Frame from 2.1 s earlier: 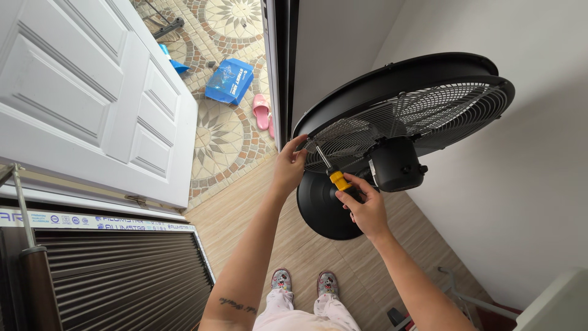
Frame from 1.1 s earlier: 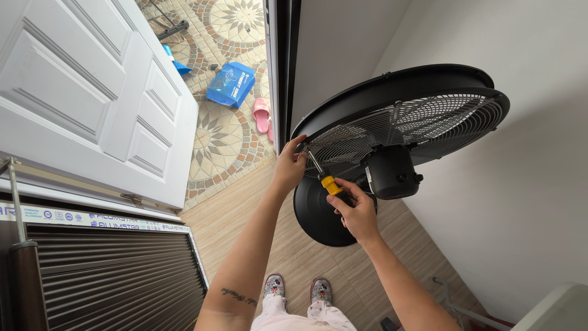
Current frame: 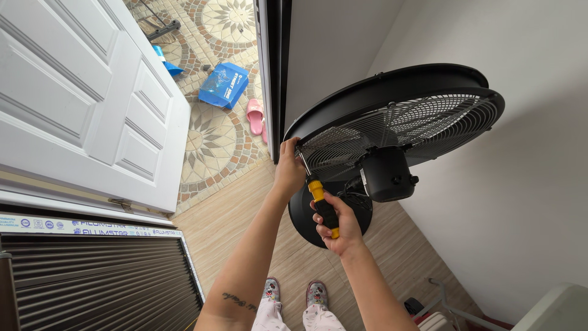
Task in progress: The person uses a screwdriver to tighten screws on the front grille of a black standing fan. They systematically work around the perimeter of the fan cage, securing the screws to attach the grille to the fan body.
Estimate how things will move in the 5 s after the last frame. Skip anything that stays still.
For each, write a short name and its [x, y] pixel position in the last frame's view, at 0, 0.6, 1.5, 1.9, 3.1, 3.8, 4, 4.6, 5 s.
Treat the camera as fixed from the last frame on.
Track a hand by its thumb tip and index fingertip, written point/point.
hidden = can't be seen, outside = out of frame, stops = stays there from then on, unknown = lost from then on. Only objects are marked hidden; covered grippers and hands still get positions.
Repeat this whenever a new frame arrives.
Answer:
left hand: [299, 158]/[298, 138] [305, 161]/[298, 139] [295, 154]/[302, 134] [294, 154]/[305, 134] [302, 146]/[311, 126] [302, 153]/[311, 134] [303, 151]/[312, 132] [302, 163]/[308, 129] [300, 163]/[308, 129]
right hand: [328, 193]/[318, 192] [311, 197]/[319, 185] [334, 199]/[320, 197] [323, 197]/[319, 192] [309, 194]/[325, 179] [333, 195]/[320, 182] [333, 194]/[322, 181] [325, 185]/[321, 174] [324, 183]/[321, 174]

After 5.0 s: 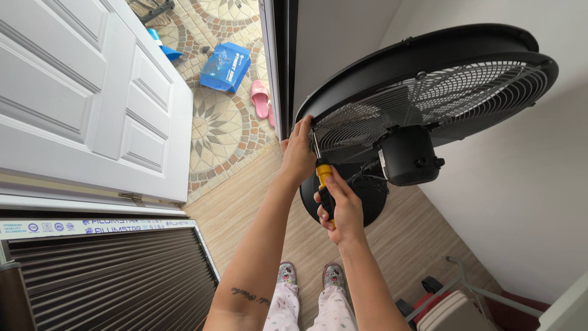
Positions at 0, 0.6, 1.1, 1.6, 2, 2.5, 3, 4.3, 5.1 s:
yellow and black screwdriver: [324, 175] [327, 178] [332, 179] [324, 182] [324, 183] [323, 183] [325, 186] [330, 179] [317, 189]
left hand: [304, 154]/[310, 116] [305, 157]/[312, 118] [308, 129]/[315, 119] [317, 115]/[310, 130] [316, 114]/[308, 132] [315, 114]/[306, 133] [316, 115]/[308, 134] [302, 131]/[309, 123] [299, 135]/[307, 128]
right hand: [331, 176]/[327, 165] [317, 187]/[333, 165] [341, 193]/[327, 181] [336, 189]/[322, 193] [333, 191]/[327, 183] [331, 190]/[324, 180] [316, 199]/[329, 179] [350, 190]/[327, 187] [326, 196]/[319, 181]

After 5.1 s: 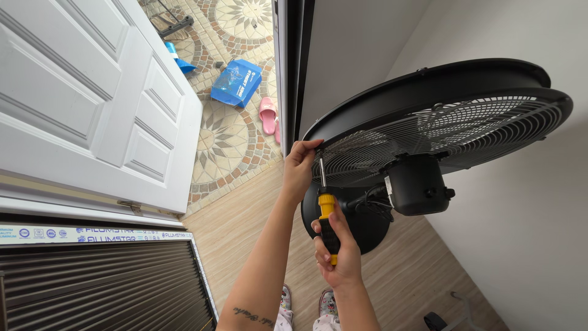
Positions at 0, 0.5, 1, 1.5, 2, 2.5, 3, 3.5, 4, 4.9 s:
left hand: [312, 150]/[322, 143] [312, 152]/[323, 143] [323, 135]/[318, 153] [320, 133]/[315, 152] [322, 136]/[317, 155] [322, 137]/[318, 153] [317, 149]/[325, 139] [333, 158]/[321, 138] [335, 156]/[320, 139] [337, 149]/[314, 142]
right hand: [337, 215]/[330, 198] [355, 214]/[335, 222] [351, 213]/[332, 217] [349, 216]/[334, 220] [341, 215]/[335, 198] [322, 225]/[338, 199] [336, 215]/[330, 215] [328, 218]/[333, 205] [347, 220]/[337, 202] [345, 210]/[333, 201]

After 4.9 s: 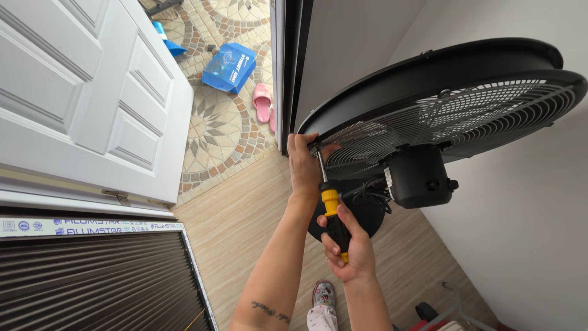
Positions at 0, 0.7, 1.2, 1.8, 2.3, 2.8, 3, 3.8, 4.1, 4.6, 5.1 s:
right hand: [344, 206]/[332, 198] [335, 210]/[335, 193] [335, 212]/[338, 192] [334, 222]/[330, 204] [353, 208]/[330, 212] [352, 206]/[332, 223] [344, 209]/[327, 211] [336, 211]/[330, 194] [330, 213]/[334, 193] [337, 218]/[332, 197] [347, 214]/[322, 212]

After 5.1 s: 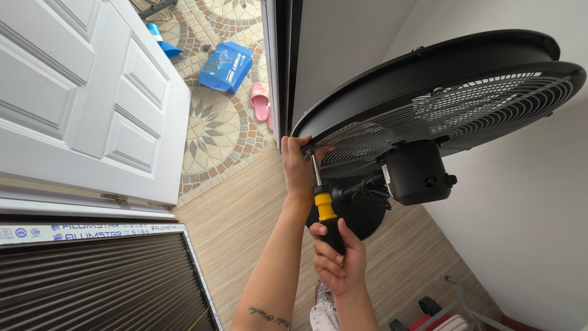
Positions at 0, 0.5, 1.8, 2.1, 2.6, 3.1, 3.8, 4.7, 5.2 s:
yellow and black screwdriver: [324, 206] [325, 207] [326, 206] [326, 205] [327, 205] [325, 208] [325, 209] [379, 205] [441, 204]
left hand: [330, 145]/[305, 142] [325, 146]/[302, 142] [324, 147]/[303, 144] [324, 147]/[304, 145] [323, 147]/[303, 145] [319, 149]/[301, 146] [316, 153]/[301, 148] [327, 149]/[316, 141] [340, 154]/[322, 134]
right hand: [344, 216]/[319, 215] [338, 213]/[323, 203] [332, 215]/[330, 196] [332, 215]/[331, 196] [340, 212]/[328, 196] [334, 215]/[328, 199] [318, 225]/[332, 200] [374, 219]/[384, 197] [445, 219]/[445, 194]

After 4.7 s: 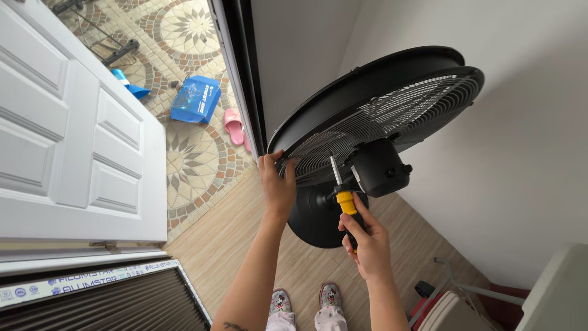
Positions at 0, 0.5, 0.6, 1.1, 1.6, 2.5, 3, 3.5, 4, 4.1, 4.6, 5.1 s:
yellow and black screwdriver: [346, 202] [398, 191] [405, 186] [408, 176] [399, 177] [395, 171] [397, 168] [393, 168] [393, 168] [394, 169] [398, 167] [399, 166]
left hand: [292, 159]/[281, 154] [305, 161]/[284, 147] [313, 154]/[291, 138] [375, 123]/[363, 100] [366, 121]/[361, 106] [369, 116]/[360, 104] [384, 112]/[359, 102] [380, 109]/[356, 100] stops
right hand: [343, 216]/[351, 194] [402, 203]/[402, 181] [411, 199]/[408, 176] [420, 188]/[408, 164] [425, 181]/[394, 167] [423, 175]/[392, 165] [422, 172]/[393, 162] [414, 171]/[390, 159] [413, 171]/[391, 159] [404, 176]/[392, 158] [394, 188]/[402, 158] [406, 183]/[399, 155]

